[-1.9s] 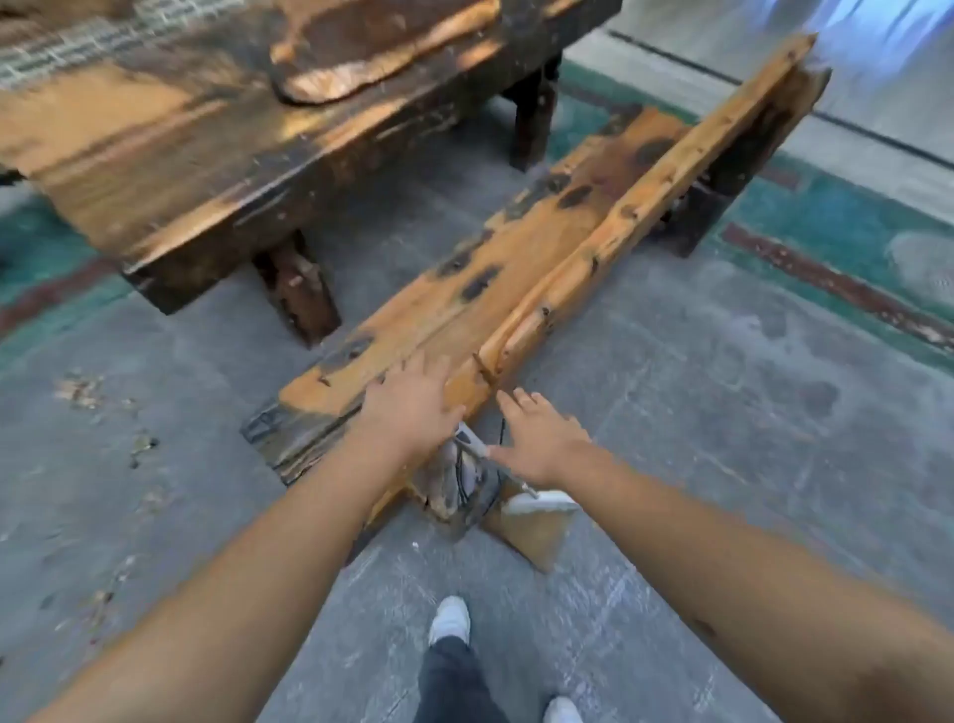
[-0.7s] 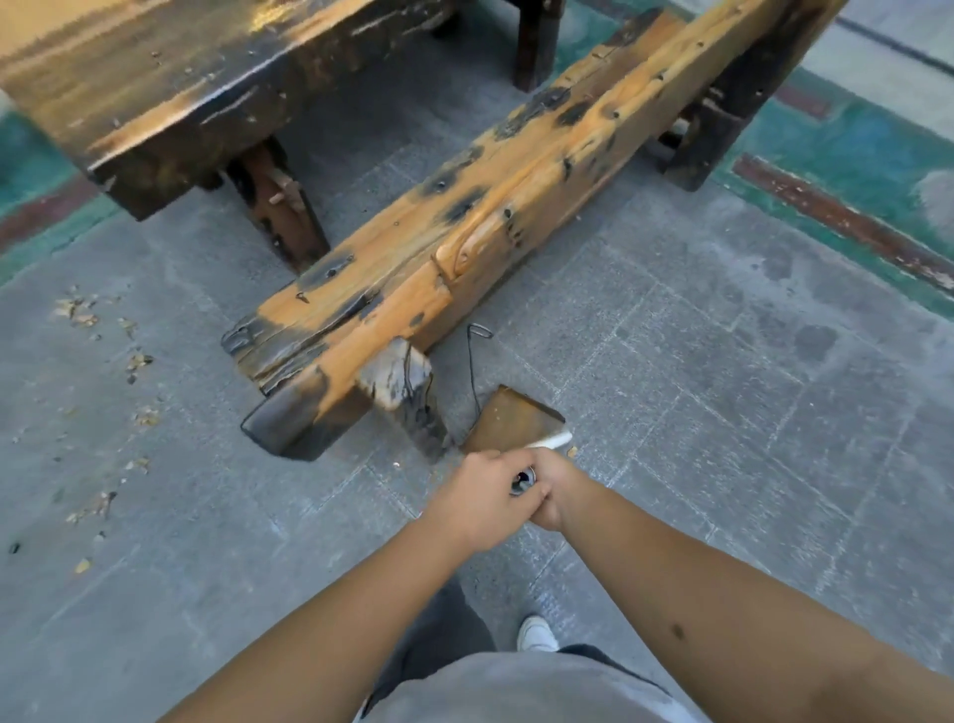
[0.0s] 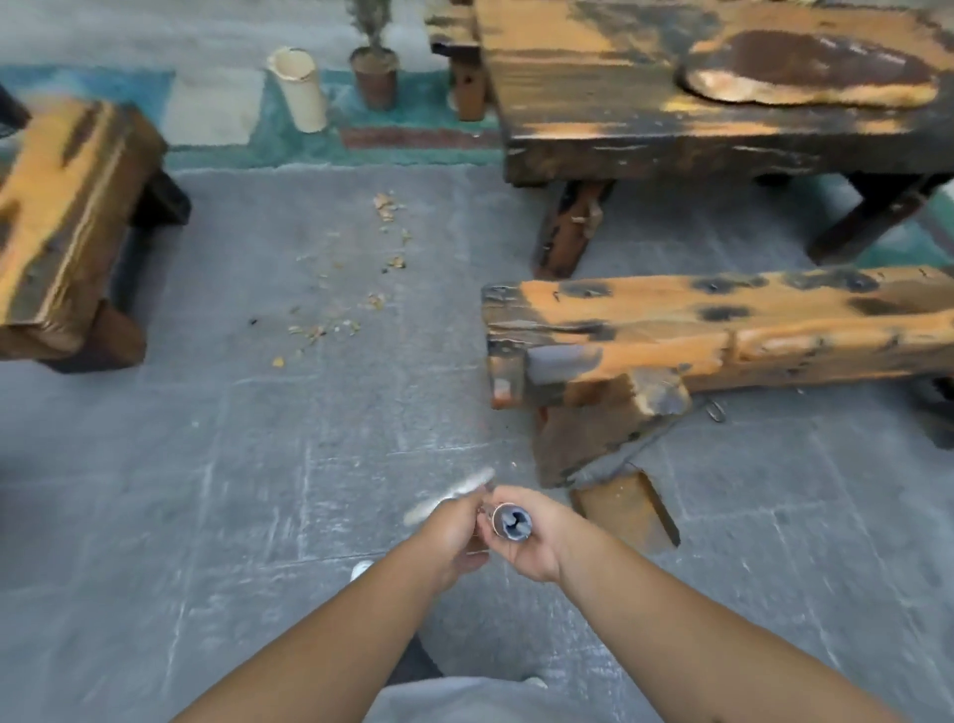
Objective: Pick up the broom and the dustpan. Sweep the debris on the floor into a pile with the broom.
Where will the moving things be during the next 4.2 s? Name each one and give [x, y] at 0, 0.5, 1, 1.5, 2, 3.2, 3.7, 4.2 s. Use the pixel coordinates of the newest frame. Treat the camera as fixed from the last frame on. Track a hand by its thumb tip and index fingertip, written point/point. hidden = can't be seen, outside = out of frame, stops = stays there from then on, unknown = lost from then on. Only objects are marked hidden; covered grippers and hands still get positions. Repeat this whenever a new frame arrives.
white broom with metal handle: [484, 510] [232, 317] [258, 129] [297, 66] [337, 107] [294, 214] [330, 169] [324, 184]
left hand: [491, 497]/[508, 512] [298, 363]/[286, 354] [289, 190]/[288, 181] [312, 115]/[314, 111] [346, 135]/[348, 135] [301, 256]/[305, 256] [337, 198]/[340, 199] [331, 217]/[334, 214]
right hand: [482, 503]/[480, 506] [255, 354]/[249, 359] [263, 168]/[259, 170] [293, 92]/[287, 87] [332, 121]/[333, 120] [276, 251]/[288, 243] [321, 188]/[327, 190] [314, 203]/[311, 193]

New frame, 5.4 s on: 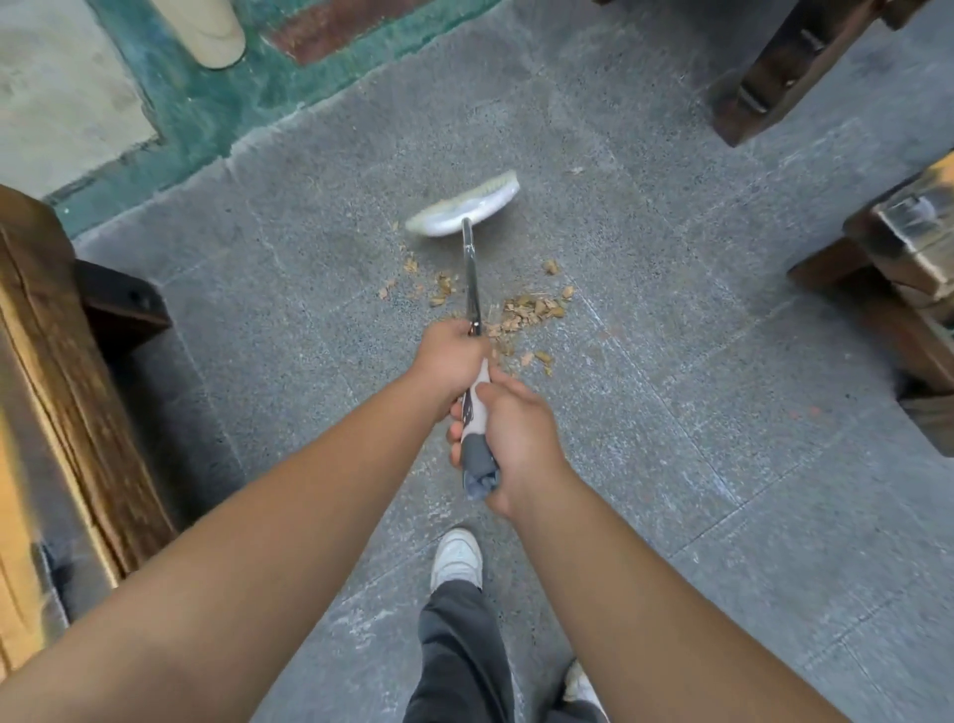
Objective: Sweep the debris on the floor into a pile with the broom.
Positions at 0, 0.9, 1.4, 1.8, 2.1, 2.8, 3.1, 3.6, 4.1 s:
white broom with metal handle: [474, 310] [423, 329] [570, 515] [580, 432] [580, 300] [570, 245] [545, 328] [514, 572] [412, 479]
left hand: [484, 352]/[492, 351] [445, 366]/[446, 362] [590, 545]/[595, 541] [587, 465]/[597, 460] [580, 336]/[590, 337] [560, 271]/[558, 280] [538, 356]/[539, 361] [503, 604]/[520, 608] [420, 514]/[431, 510]
right hand: [476, 396]/[467, 362] [444, 401]/[428, 383] [620, 626]/[596, 582] [612, 530]/[598, 494] [590, 376]/[578, 353] [554, 272]/[536, 269] [523, 372]/[517, 355] [496, 668]/[492, 628] [411, 566]/[420, 521]

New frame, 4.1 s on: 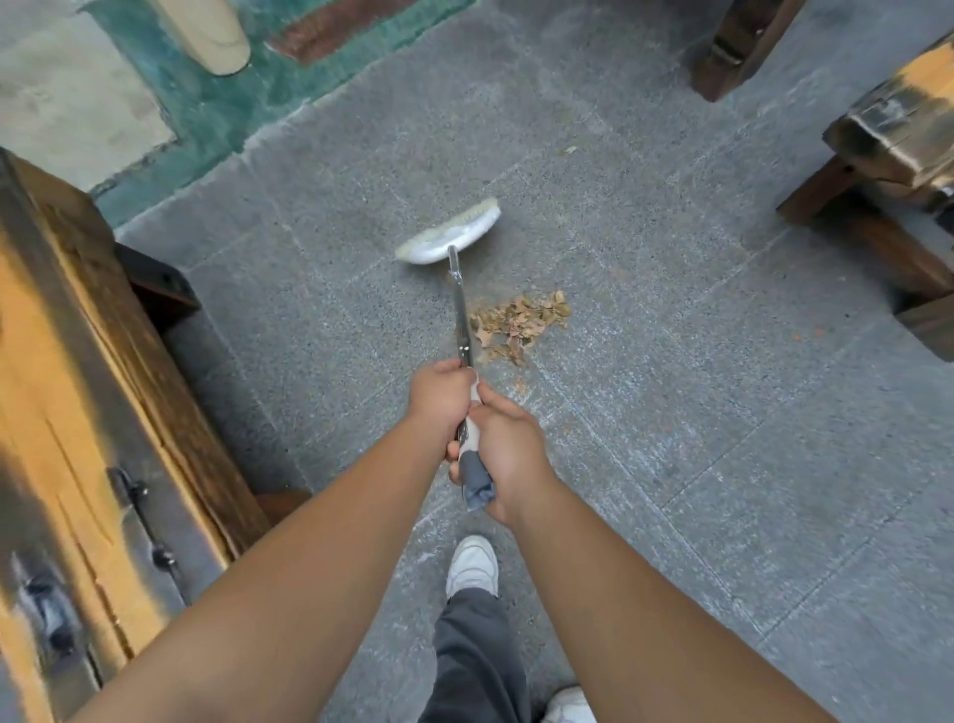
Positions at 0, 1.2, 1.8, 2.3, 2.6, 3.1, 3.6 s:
white broom with metal handle: [464, 343] [516, 393] [582, 463] [449, 533] [526, 456] [765, 310] [791, 477]
left hand: [471, 383]/[482, 373] [538, 437]/[546, 430] [613, 492]/[623, 484] [487, 536]/[490, 529] [579, 448]/[562, 442] [814, 297]/[746, 310] [793, 452]/[800, 455]
right hand: [472, 409]/[474, 378] [564, 457]/[551, 439] [649, 536]/[624, 501] [519, 569]/[496, 551] [619, 462]/[593, 457] [878, 297]/[844, 299] outside/[891, 472]

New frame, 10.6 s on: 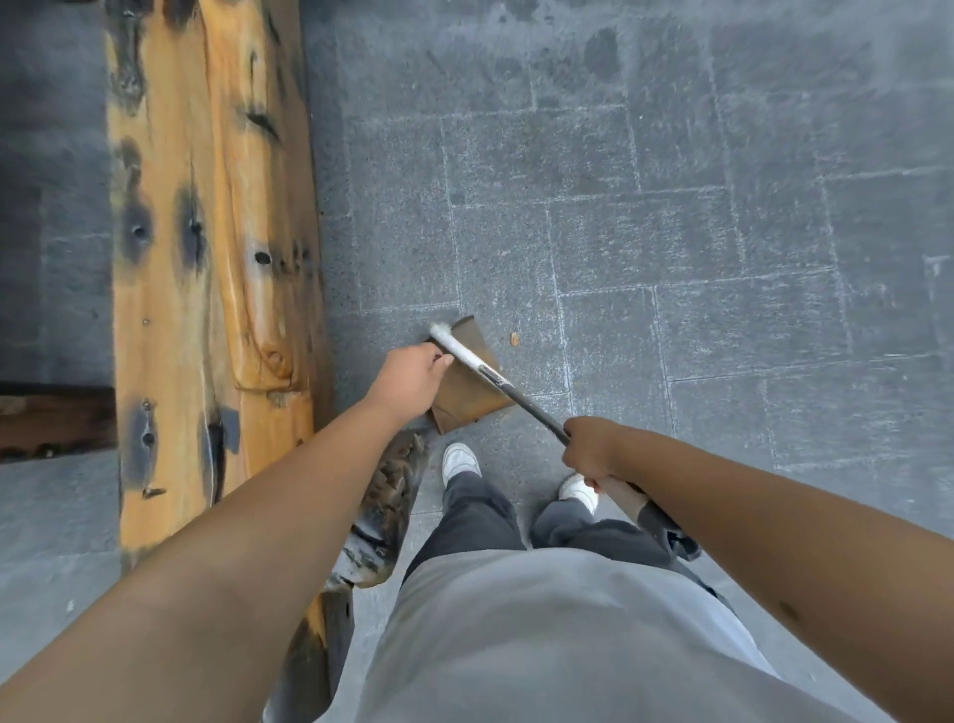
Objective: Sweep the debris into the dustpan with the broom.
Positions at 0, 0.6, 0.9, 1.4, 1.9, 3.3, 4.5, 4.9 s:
white broom with metal handle: [541, 417] [699, 429] [750, 486] outside outside outside outside outside
rusty metal dustpan: [465, 385] [510, 377] [524, 418] [494, 577] outside outside stops
left hand: [447, 353]/[434, 377] [559, 412]/[566, 438] [612, 541]/[634, 558] outside outside outside outside outside
right hand: [576, 452]/[569, 452] [768, 463]/[728, 434] [816, 504]/[804, 498] [751, 721]/[701, 694] outside outside outside outside

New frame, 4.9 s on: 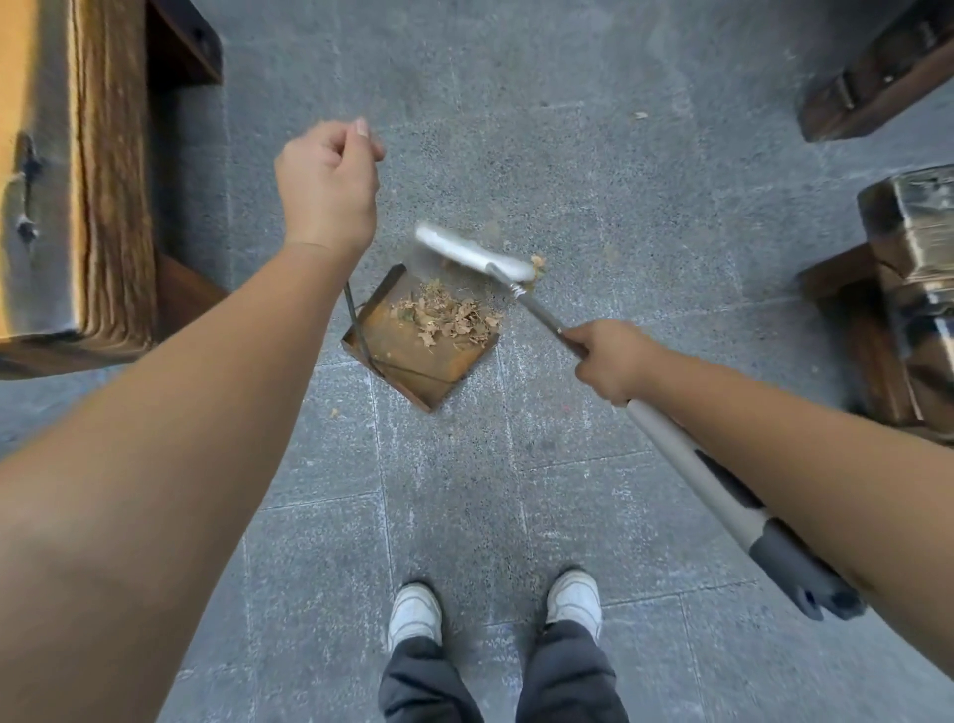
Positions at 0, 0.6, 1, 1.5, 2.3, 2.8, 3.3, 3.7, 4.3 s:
white broom with metal handle: [574, 346] [501, 390] [514, 397] [475, 385] [503, 369] [513, 427] [498, 407] [511, 457] [507, 399]
rusty metal dustpan: [420, 340] [401, 361] [385, 360] [382, 360] [384, 354] [385, 352] [384, 364] [386, 354] [373, 380]
left hand: [356, 125]/[385, 162] [361, 144]/[383, 184] [352, 146]/[372, 187] [349, 137]/[367, 183] [344, 138]/[365, 183] [343, 143]/[367, 181] [349, 143]/[365, 186] [343, 143]/[363, 183] [300, 177]/[320, 217]
right hand: [590, 366]/[564, 344] [496, 408]/[487, 374] [509, 426]/[499, 387] [466, 401]/[460, 371] [504, 396]/[507, 381] [533, 460]/[502, 432] [502, 441]/[497, 422] [536, 494]/[506, 465] [510, 421]/[510, 411]

